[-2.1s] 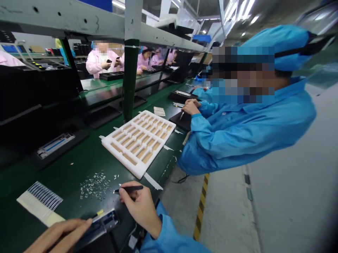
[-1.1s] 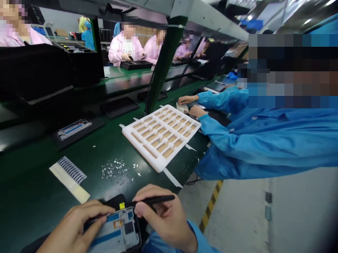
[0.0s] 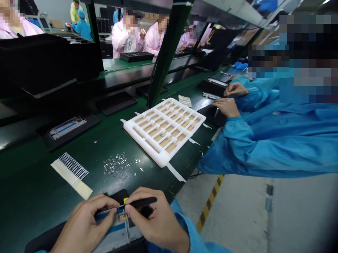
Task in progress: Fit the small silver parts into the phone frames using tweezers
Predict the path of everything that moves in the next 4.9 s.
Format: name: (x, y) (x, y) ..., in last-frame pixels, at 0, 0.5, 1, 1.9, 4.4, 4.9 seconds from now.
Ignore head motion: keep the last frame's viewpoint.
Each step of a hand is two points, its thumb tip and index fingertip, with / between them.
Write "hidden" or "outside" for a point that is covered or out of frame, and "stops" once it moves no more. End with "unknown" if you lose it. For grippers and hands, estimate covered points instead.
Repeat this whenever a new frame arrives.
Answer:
black tweezers: (140, 202) (141, 209) (140, 216) (148, 201) (173, 190) (161, 190)
left hand: (116, 207)/(120, 208) (115, 207)/(119, 209) (108, 210)/(116, 199) (81, 180)/(80, 186) unknown
right hand: (127, 207)/(123, 208) (128, 211)/(122, 209) (127, 214)/(120, 212) (134, 203)/(129, 201) (171, 181)/(153, 187) (168, 184)/(149, 186)

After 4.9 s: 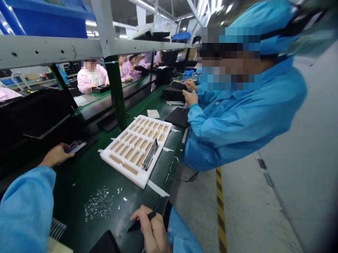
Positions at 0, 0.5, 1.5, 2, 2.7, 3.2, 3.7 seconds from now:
black tweezers: (142, 221) (138, 215) (132, 205) (130, 206) (121, 248) stops
phone frame with blue strips: (150, 154) (150, 154) hidden hidden outside outside outside

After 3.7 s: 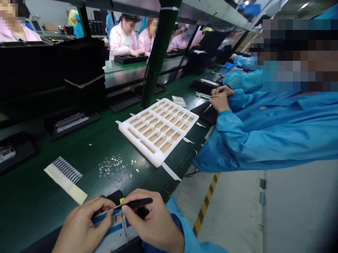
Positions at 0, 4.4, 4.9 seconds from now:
black tweezers: (136, 203) (159, 185) (155, 189)
phone frame with blue strips: (111, 229) hidden (102, 114)
right hand: (124, 207)/(120, 208) (168, 177)/(148, 181) (163, 182)/(146, 187)

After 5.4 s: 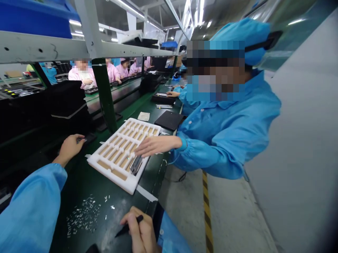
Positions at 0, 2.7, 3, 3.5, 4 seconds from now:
black tweezers: (129, 226) (113, 246) outside outside outside
phone frame with blue strips: (82, 140) (29, 181) stops
phone frame with blue strips: (137, 164) outside outside outside outside
left hand: (92, 139)/(89, 135) outside outside outside outside
right hand: (132, 221)/(119, 223) outside outside outside outside

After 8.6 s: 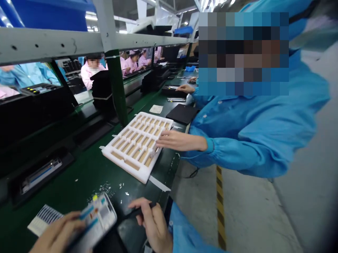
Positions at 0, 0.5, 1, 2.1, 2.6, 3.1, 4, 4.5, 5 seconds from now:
black tweezers: (138, 210) (140, 209) (141, 209) (131, 193) (129, 190) (134, 211) (124, 235) (124, 238) (124, 247)
phone frame with blue strips: hidden (153, 150) (153, 150) hidden hidden outside outside outside outside

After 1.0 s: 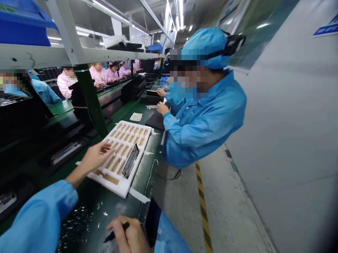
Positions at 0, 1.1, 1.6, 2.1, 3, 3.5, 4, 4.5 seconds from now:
black tweezers: (117, 232) (108, 214) (107, 211) (105, 239) outside outside outside outside
phone frame with blue strips: (130, 160) hidden hidden outside outside outside stops
right hand: (118, 222)/(106, 230) (95, 219)/(98, 214) (94, 216)/(97, 214) outside/(90, 252) outside outside outside outside

